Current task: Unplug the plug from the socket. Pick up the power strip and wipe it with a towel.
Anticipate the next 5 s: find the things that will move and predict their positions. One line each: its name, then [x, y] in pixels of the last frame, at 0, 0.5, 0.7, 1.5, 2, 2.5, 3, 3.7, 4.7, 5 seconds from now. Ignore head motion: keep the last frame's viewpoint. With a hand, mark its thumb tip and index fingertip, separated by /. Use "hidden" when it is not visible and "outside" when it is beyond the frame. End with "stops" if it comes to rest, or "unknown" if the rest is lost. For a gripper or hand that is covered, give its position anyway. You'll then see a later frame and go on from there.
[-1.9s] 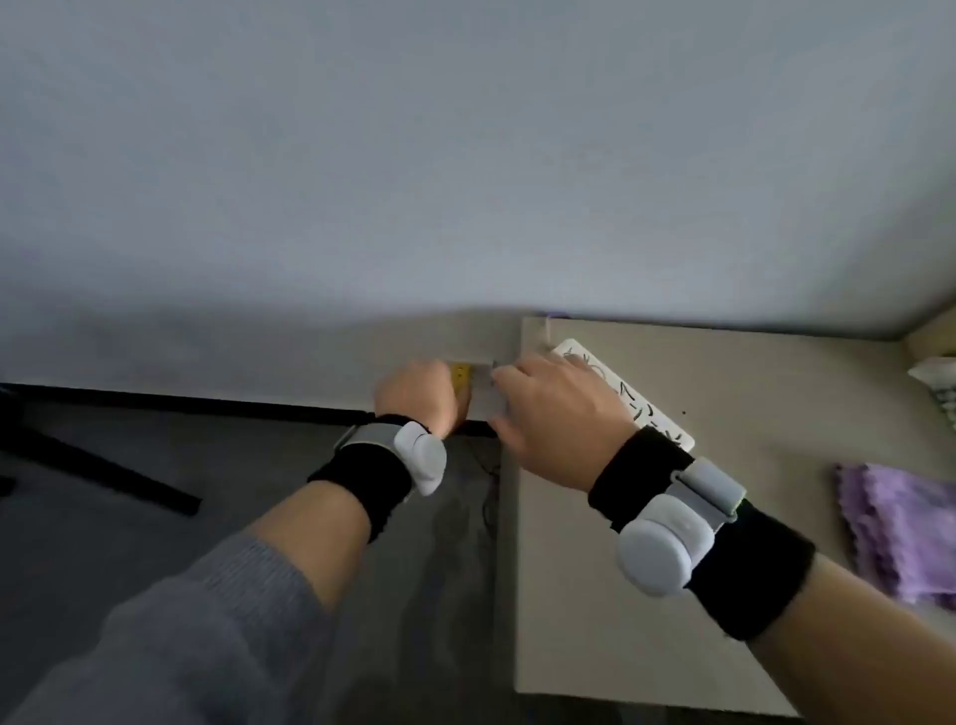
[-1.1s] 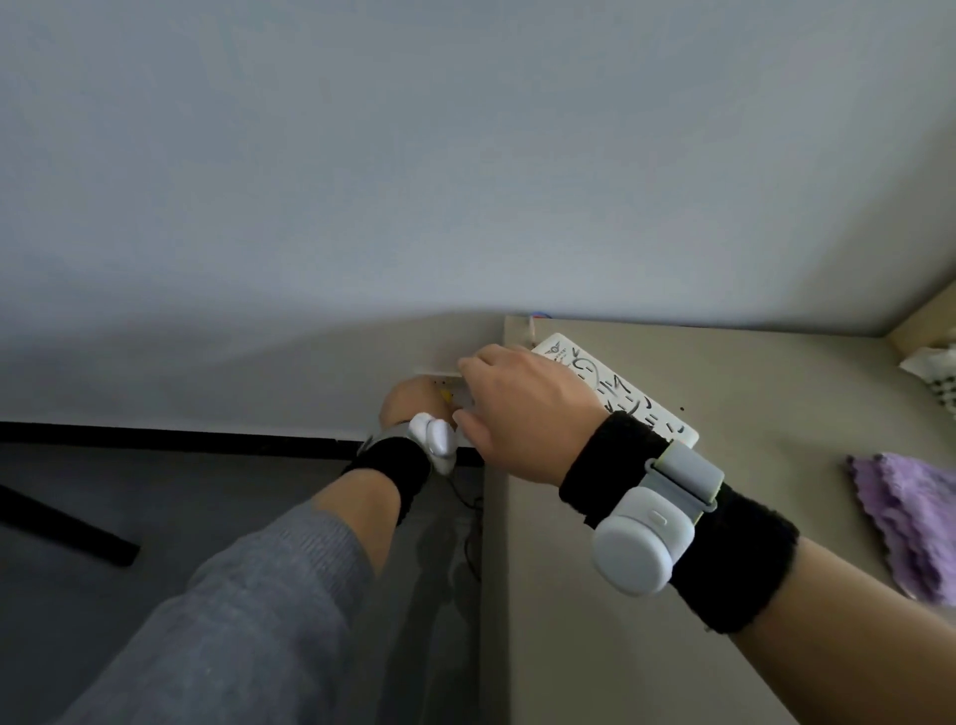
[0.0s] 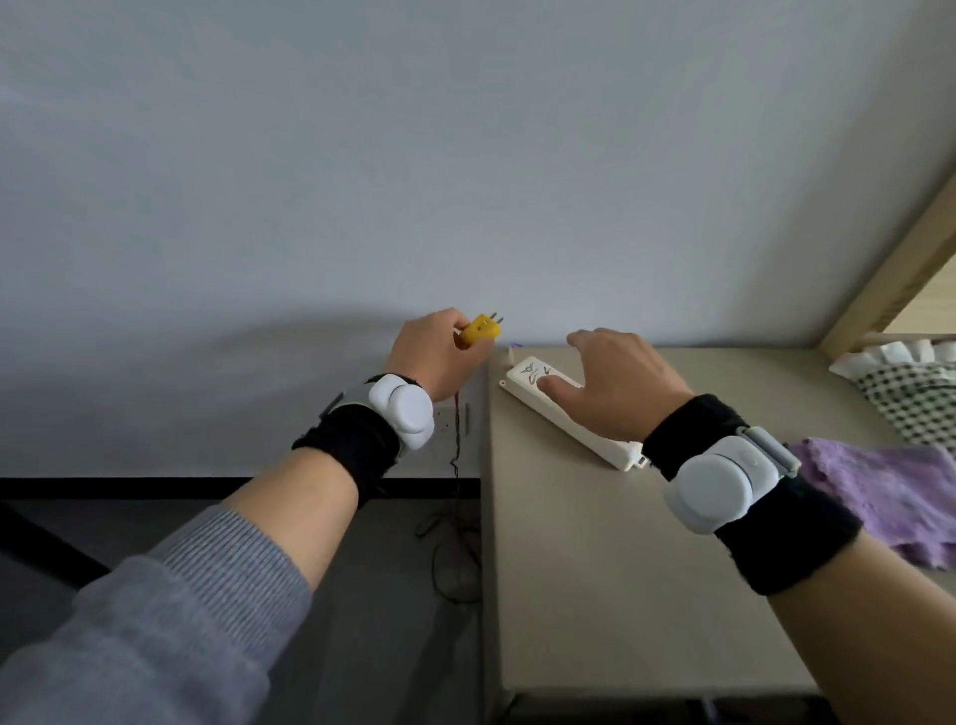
yellow plug with cord: [480, 329] [467, 527] stops
white power strip: [571, 417] [571, 417] [539, 382] [620, 410] [644, 429] [659, 426] [661, 430] [661, 430] [661, 430] [642, 380]
purple towel: [887, 493] [887, 493] [887, 493] [887, 493] [887, 493] [837, 511] [723, 404] [667, 366] [714, 317] [688, 336]
left hand: [491, 333]/[470, 348] [433, 388]/[428, 402] [452, 360]/[456, 364] [568, 346]/[549, 377] [605, 354]/[579, 387] [635, 368]/[617, 383] [683, 317]/[651, 363] [649, 357]/[688, 336] [702, 394]/[604, 367] [663, 397]/[615, 392]
right hand: [543, 371]/[573, 356] [514, 374]/[543, 353] [521, 381]/[551, 361] [605, 428]/[639, 413] [735, 424]/[735, 394] [850, 480]/[841, 472] [749, 355]/[769, 357] [716, 355]/[738, 343] [730, 336]/[726, 334] [696, 339]/[690, 339]

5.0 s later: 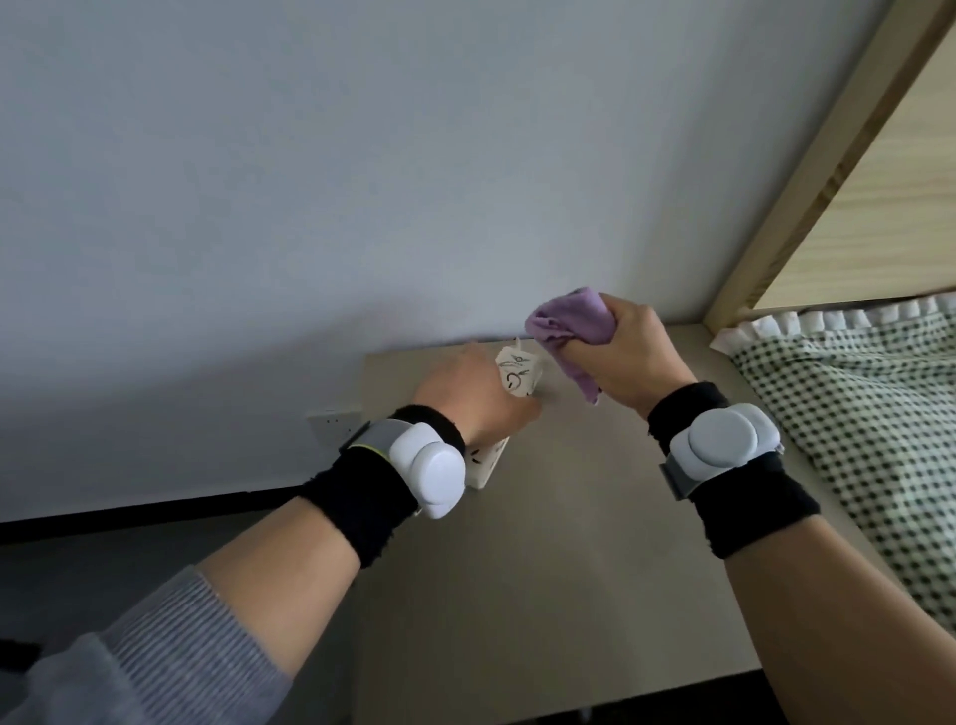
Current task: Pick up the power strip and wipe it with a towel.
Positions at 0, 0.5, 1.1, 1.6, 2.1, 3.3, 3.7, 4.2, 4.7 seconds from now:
white power strip: [508, 392] [467, 403] [452, 417] [444, 416] [465, 410] [488, 412] [494, 403] [493, 417] [505, 408]
purple towel: [571, 327] [472, 329] [444, 378] [452, 404] [497, 396] [519, 396] [528, 390] [511, 420] [521, 416]
left hand: [536, 403]/[496, 396] [511, 390]/[482, 350] [473, 331]/[494, 354] [432, 320]/[481, 367] [455, 342]/[480, 357] [482, 333]/[511, 351] [482, 334]/[506, 343] [490, 336]/[510, 361] [489, 337]/[514, 349]
right hand: [565, 340]/[564, 337] [513, 341]/[516, 336] [506, 367]/[520, 382] [499, 360]/[512, 374] [506, 335]/[525, 355] [509, 332]/[535, 362] [515, 326]/[542, 354] [523, 344]/[539, 361] [539, 352]/[547, 367]

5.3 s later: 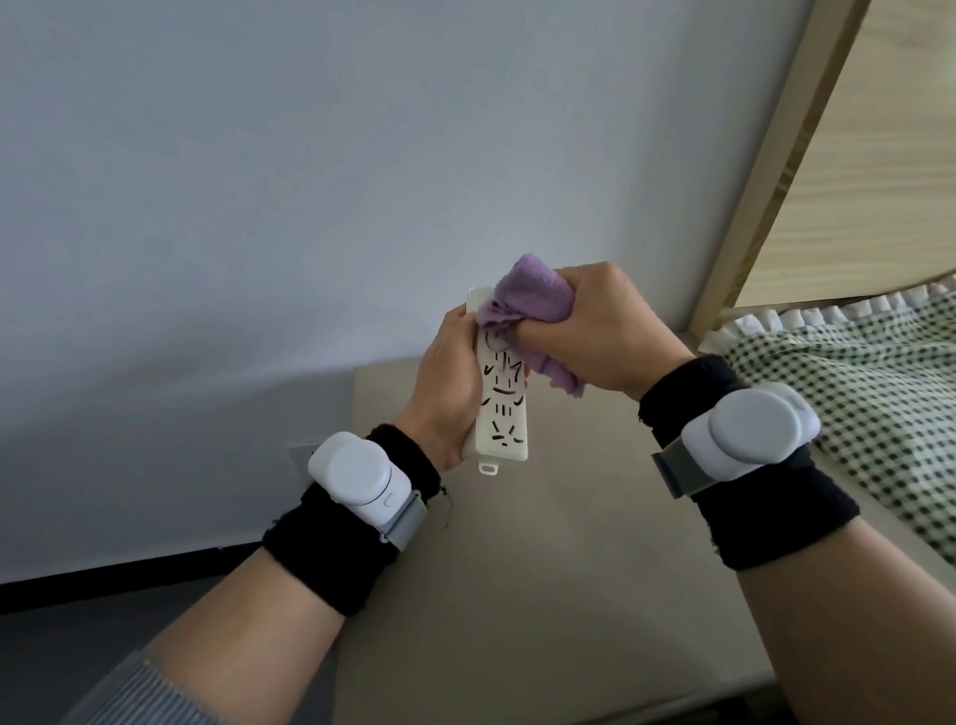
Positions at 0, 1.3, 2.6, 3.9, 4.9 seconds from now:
white power strip: [500, 377] [488, 382] [483, 389] stops
purple towel: [529, 300] [508, 294] [502, 316] [497, 302] [501, 294]
left hand: [482, 323]/[505, 331] [479, 328]/[527, 375] [469, 332]/[502, 365] [470, 316]/[501, 338] [472, 317]/[509, 351]
right hand: [531, 327]/[543, 346] [485, 305]/[514, 342] [484, 341]/[522, 356] [495, 321]/[518, 341] [495, 315]/[520, 326]

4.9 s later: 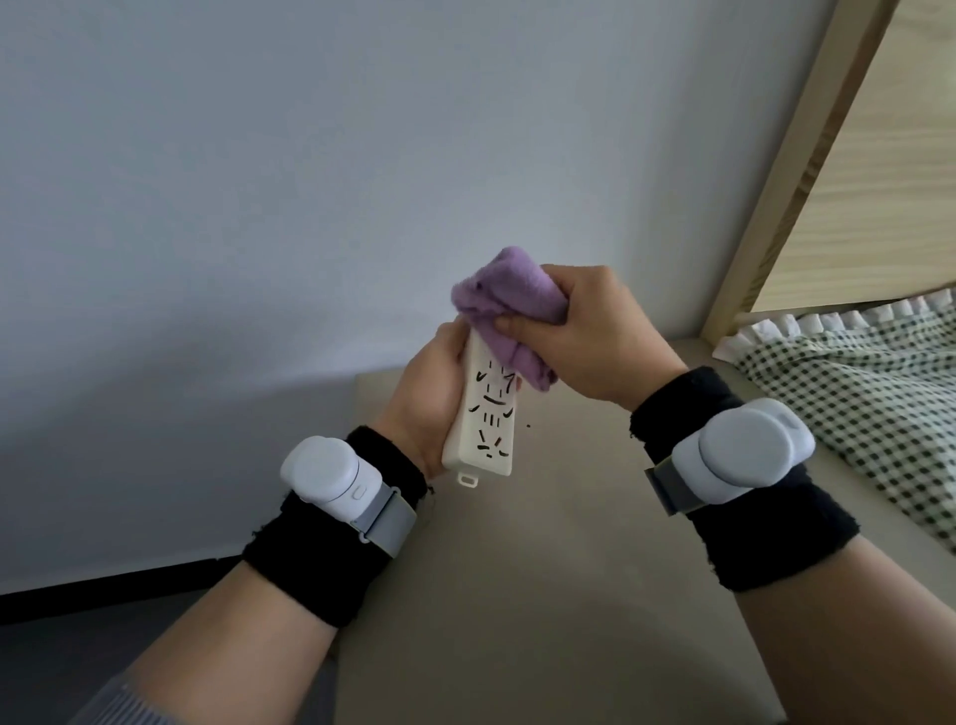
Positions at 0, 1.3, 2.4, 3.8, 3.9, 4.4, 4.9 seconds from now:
white power strip: [487, 395] [471, 380] [468, 389] [480, 380] [483, 387] [485, 403] [486, 387]
purple towel: [511, 299] [511, 320] [500, 316] [515, 317] [510, 305] [510, 318] [519, 315]
left hand: [480, 322]/[519, 358] [446, 323]/[473, 339] [477, 322]/[513, 355] [480, 319]/[510, 343] [480, 313]/[511, 342] [468, 313]/[518, 355] [462, 311]/[520, 345]
right hand: [504, 322]/[531, 333] [503, 347]/[525, 349] [493, 344]/[513, 346] [507, 348]/[534, 353] [496, 337]/[526, 345] [497, 353]/[532, 359] [511, 339]/[539, 343]

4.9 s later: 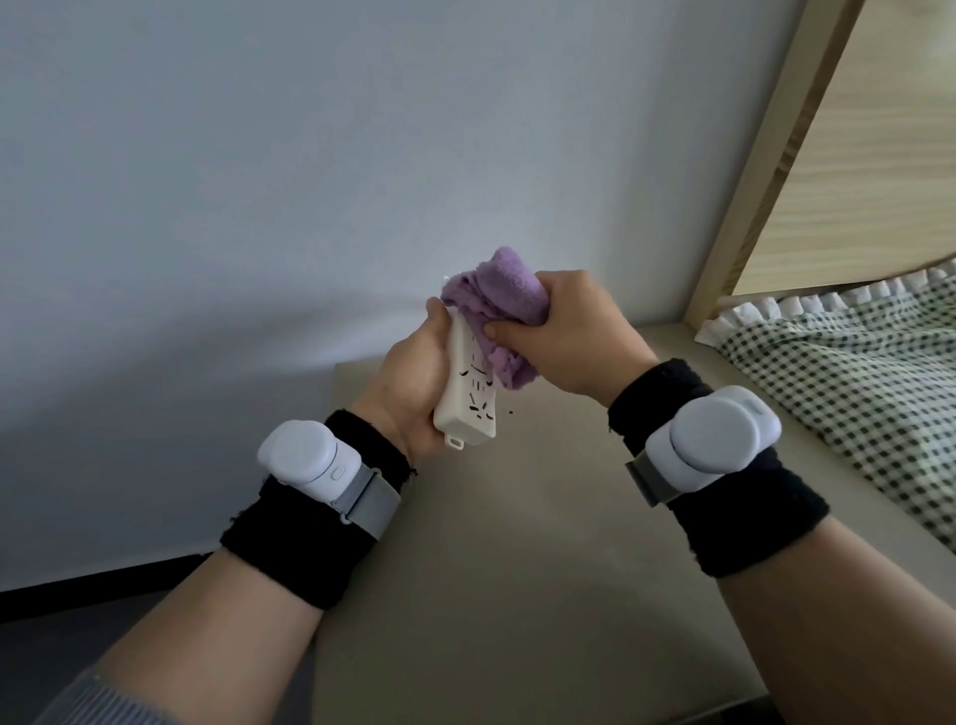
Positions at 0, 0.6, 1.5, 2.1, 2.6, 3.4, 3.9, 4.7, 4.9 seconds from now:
white power strip: [468, 374] [464, 345] [463, 356] [462, 360] [457, 377] [460, 351] [456, 360] [464, 334] [466, 333]
purple towel: [499, 300] [541, 266] [505, 303] [499, 304] [474, 309] [492, 290] [489, 300] [539, 264] [546, 259]
left hand: [442, 297]/[501, 331] [434, 295]/[491, 318] [459, 316]/[488, 324] [460, 320]/[487, 330] [470, 331]/[491, 328] [456, 318]/[484, 318] [457, 319]/[491, 319] [452, 307]/[495, 309] [449, 319]/[494, 311]
right hand: [492, 325]/[520, 329] [528, 299]/[538, 304] [494, 332]/[519, 326] [493, 336]/[512, 325] [478, 342]/[502, 332] [490, 317]/[515, 308] [485, 333]/[513, 324] [531, 297]/[538, 292] [538, 296]/[537, 290]

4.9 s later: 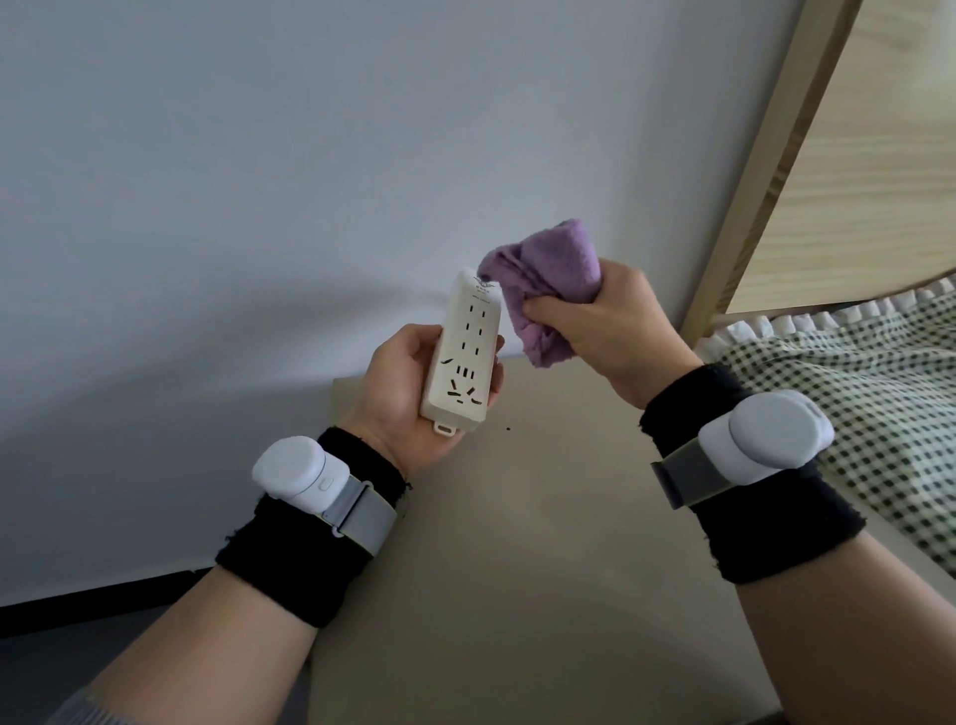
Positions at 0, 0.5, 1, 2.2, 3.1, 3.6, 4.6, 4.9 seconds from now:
white power strip: [465, 350] [449, 395] [454, 392] [453, 410] [440, 401] [438, 399] [446, 399] [451, 373]
purple towel: [544, 278] [473, 322] [471, 320] [469, 331] [456, 335] [451, 334] [473, 344] [486, 312]
left hand: [448, 336]/[492, 328] [463, 332]/[499, 330] [463, 341]/[497, 344] [465, 352]/[500, 357] [456, 359]/[473, 346] [454, 353]/[471, 355] [467, 352]/[491, 339] [458, 335]/[473, 329]
right hand: [535, 315]/[535, 308] [469, 358]/[501, 357] [468, 348]/[502, 345] [468, 367]/[497, 364] [461, 370]/[488, 360] [457, 366]/[485, 357] [480, 378]/[502, 366] [488, 343]/[514, 336]

